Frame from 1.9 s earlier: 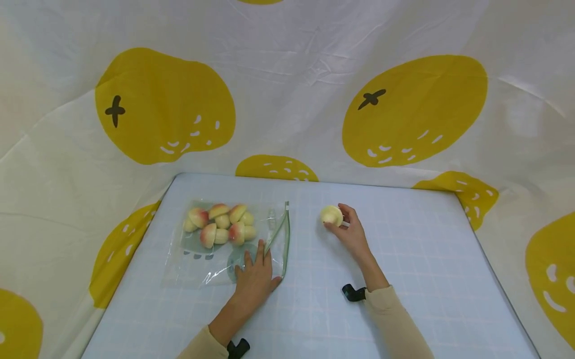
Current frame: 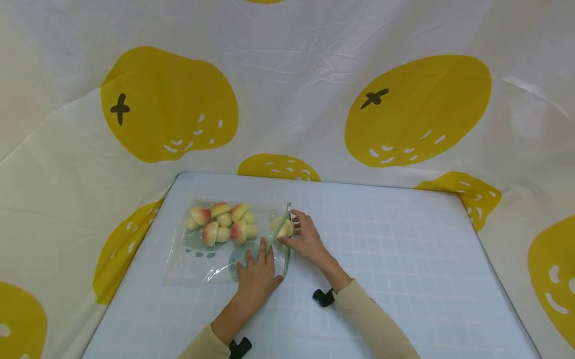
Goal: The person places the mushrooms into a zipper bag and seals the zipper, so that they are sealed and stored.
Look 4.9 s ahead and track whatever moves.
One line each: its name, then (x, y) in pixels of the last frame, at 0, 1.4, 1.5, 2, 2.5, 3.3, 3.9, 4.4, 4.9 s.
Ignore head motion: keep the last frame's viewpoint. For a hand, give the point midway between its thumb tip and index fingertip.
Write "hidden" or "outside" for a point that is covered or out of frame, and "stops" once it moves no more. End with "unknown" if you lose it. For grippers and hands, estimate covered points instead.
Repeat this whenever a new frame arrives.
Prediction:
pale yellow toy mushroom: (282, 227) (268, 222) (269, 222) (264, 217) (264, 214) (263, 221) stops
left hand: (274, 265) (275, 265) (275, 266) (276, 265) (276, 265) (278, 263) (283, 255) (276, 247) (276, 230)
right hand: (284, 225) (280, 228) (279, 231) (274, 229) (269, 228) (275, 235) (287, 228) (294, 226) (302, 225)

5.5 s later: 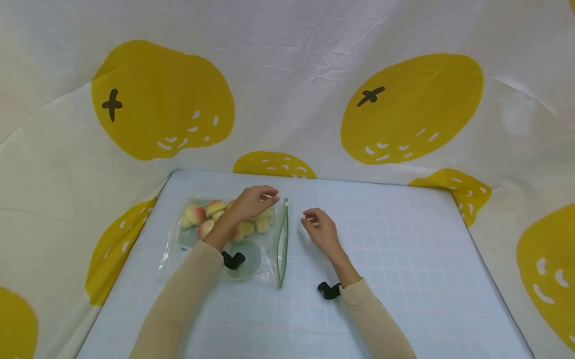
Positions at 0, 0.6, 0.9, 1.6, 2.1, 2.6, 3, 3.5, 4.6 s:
right hand: (302, 218) (296, 207) (291, 207) (285, 207) (286, 207) (285, 206) (285, 209) (284, 214) (283, 222)

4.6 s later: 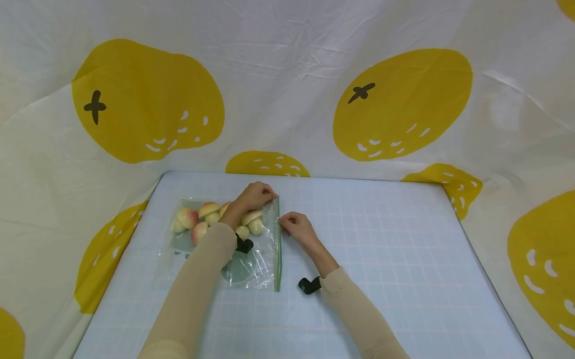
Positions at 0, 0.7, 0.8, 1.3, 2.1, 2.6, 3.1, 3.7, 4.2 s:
right hand: (277, 222) (278, 227) (278, 228) (278, 232) (278, 241) (279, 248) (279, 253) (281, 263) (283, 274)

